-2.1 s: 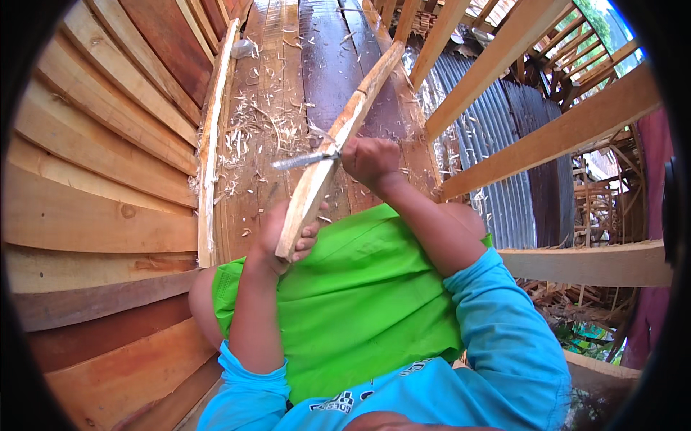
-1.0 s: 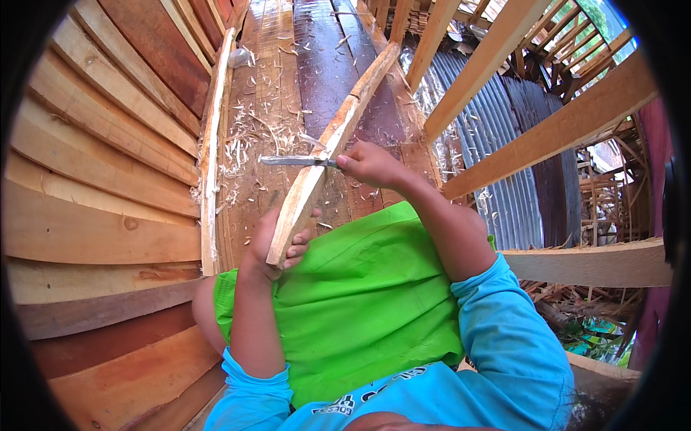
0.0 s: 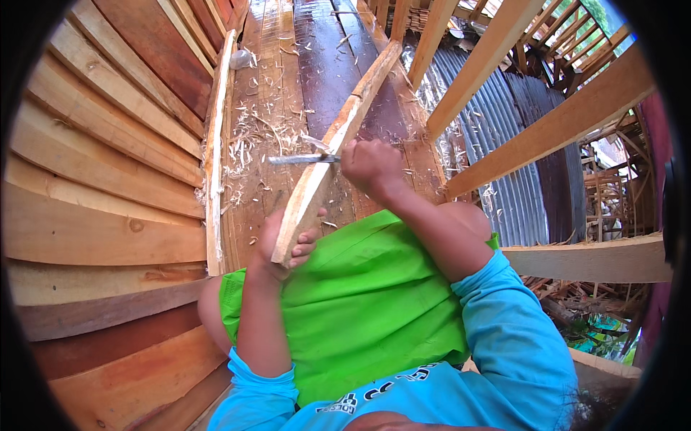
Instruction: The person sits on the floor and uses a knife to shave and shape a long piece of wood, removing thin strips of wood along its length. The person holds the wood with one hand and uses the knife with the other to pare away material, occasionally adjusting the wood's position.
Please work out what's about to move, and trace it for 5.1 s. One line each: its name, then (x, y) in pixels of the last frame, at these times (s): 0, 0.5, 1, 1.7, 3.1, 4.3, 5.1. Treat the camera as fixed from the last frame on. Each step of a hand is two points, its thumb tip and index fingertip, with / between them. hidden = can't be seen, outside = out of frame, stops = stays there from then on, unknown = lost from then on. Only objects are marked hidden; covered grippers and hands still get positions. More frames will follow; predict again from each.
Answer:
knife: (321, 158) (323, 160) (336, 128) (329, 147) (433, 30) (314, 204) (311, 201)
right hand: (347, 146)/(357, 166) (352, 144)/(361, 160) (359, 127)/(365, 141) (330, 155)/(360, 162) (442, 20)/(408, 48) (326, 191)/(347, 205) (343, 174)/(357, 193)

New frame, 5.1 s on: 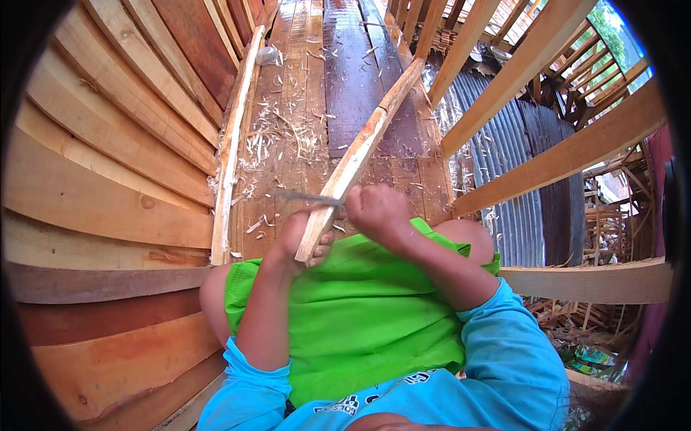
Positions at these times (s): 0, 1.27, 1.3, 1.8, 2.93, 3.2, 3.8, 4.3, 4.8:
knife: (327, 200) (343, 177) (361, 165) (360, 164) (358, 163) (354, 159) (334, 167) (333, 171) (339, 162)
left hand: (319, 204)/(342, 219) (322, 197)/(346, 210) (324, 198)/(348, 211) (325, 206)/(351, 222) (313, 197)/(347, 219) (313, 195)/(345, 218) stops
right hand: (362, 179)/(372, 198) (367, 171)/(377, 189) (374, 162)/(382, 181) (388, 156)/(391, 173) (378, 156)/(384, 174) (377, 153)/(382, 170) (369, 155)/(376, 173) (369, 155)/(378, 169) (374, 145)/(380, 161)

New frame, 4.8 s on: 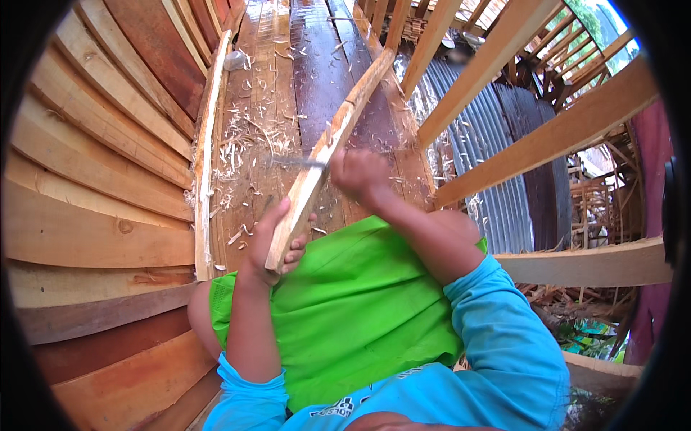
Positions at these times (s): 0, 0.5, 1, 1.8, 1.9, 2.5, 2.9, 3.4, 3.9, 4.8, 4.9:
long wooden stick: (323, 152) (324, 155) (332, 154) (331, 153) (331, 154) (334, 151) (335, 148) (337, 146) (330, 146) (322, 152) (322, 151)
knife: (315, 164) (326, 152) (345, 128) (382, 101) (374, 97) (350, 112) (385, 88) (405, 130) (328, 166) (316, 183) (313, 188)
left hand: (287, 199)/(315, 219) (290, 199)/(319, 221) (298, 201)/(324, 223) (296, 202)/(322, 223) (295, 202)/(322, 222) (297, 201)/(321, 222) (294, 198)/(319, 221) (291, 198)/(317, 220) (278, 193)/(313, 213) stops
right hand: (349, 143)/(357, 159) (353, 139)/(360, 154) (364, 132)/(371, 147) (388, 107)/(387, 132) (381, 112)/(381, 131) (353, 121)/(357, 143) (380, 106)/(384, 129) (422, 114)/(399, 128) (341, 185)/(350, 182) (333, 190)/(341, 187) (330, 193)/(342, 192)

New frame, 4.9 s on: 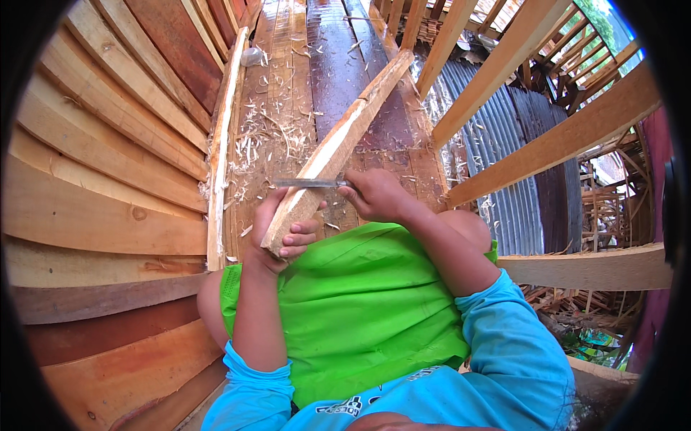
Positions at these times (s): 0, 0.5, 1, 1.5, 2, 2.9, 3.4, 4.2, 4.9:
knife: (325, 183) (317, 182) (315, 189) (309, 179) (312, 175) (329, 164) (323, 160) (317, 169) (321, 168)
left hand: (285, 186)/(324, 204) (287, 193)/(325, 207) (292, 191)/(328, 204) stops
right hand: (341, 188)/(353, 187) (334, 187)/(350, 186) (342, 172)/(359, 196) (344, 165)/(354, 188) (344, 161)/(354, 179) (353, 157)/(364, 178) (350, 157)/(362, 178) (352, 152)/(363, 170) (347, 157)/(358, 176)

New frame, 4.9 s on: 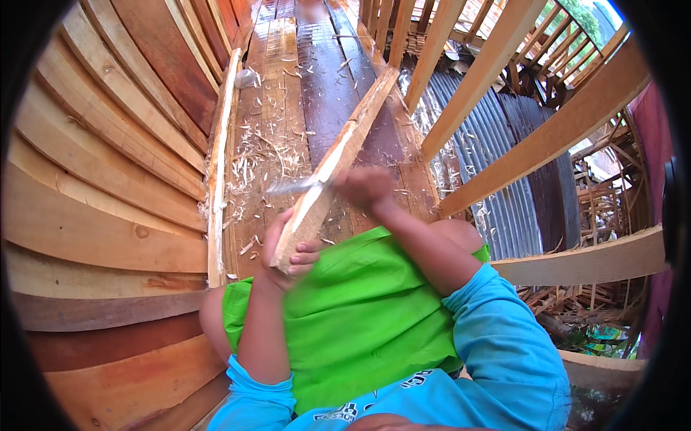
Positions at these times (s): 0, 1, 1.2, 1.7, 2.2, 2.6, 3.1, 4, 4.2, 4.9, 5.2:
knife: (315, 182) (327, 162) (331, 161) (327, 160) (329, 155) (350, 132) (329, 140) (380, 117) (398, 140) (331, 170) (321, 179)
right hand: (339, 171)/(351, 188) (345, 153)/(361, 171) (343, 167)/(359, 185) (342, 166)/(354, 172) (342, 159)/(353, 164) (357, 138)/(360, 155) (336, 152)/(352, 163) (379, 126)/(399, 151) (379, 146)/(393, 167) (343, 183)/(349, 183) (340, 175)/(357, 199)

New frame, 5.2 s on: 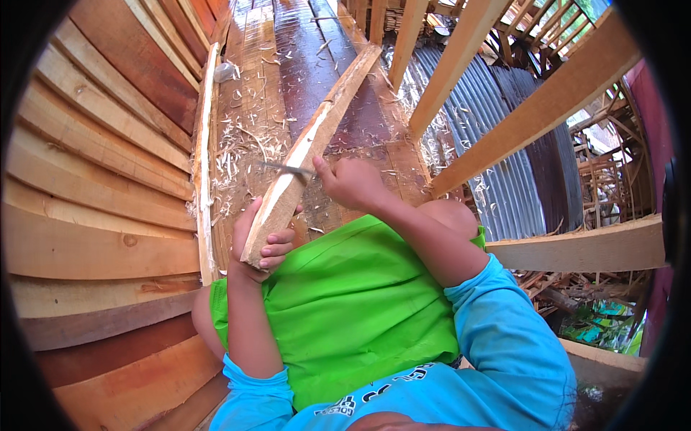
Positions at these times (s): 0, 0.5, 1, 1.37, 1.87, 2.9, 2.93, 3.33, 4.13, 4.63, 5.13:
long wooden stick: (304, 152) (301, 157) (306, 150) (310, 144) (303, 155) (310, 153) (308, 153) (307, 156) (303, 164) (308, 164) (309, 168)
knife: (299, 171) (285, 196) (310, 152) (292, 180) (293, 176) (322, 133) (319, 129) (321, 131) (387, 158) (364, 184) hidden
left hand: (262, 200)/(301, 209) (268, 206)/(301, 212) (271, 204)/(306, 210) (274, 206)/(306, 212) (271, 207)/(303, 214) (276, 207)/(306, 211) (276, 205)/(307, 211) (277, 205)/(312, 214) (277, 201)/(312, 213) (286, 200)/(323, 215) (289, 202)/(326, 217)
right hand: (318, 165)/(339, 188) (315, 174)/(330, 193) (332, 148)/(342, 165) (317, 155)/(332, 170) (315, 165)/(330, 179) (337, 130)/(346, 148) (339, 130)/(346, 149) (339, 130)/(348, 145) (401, 160)/(406, 157) (363, 189)/(357, 185) (355, 155)/(350, 144)

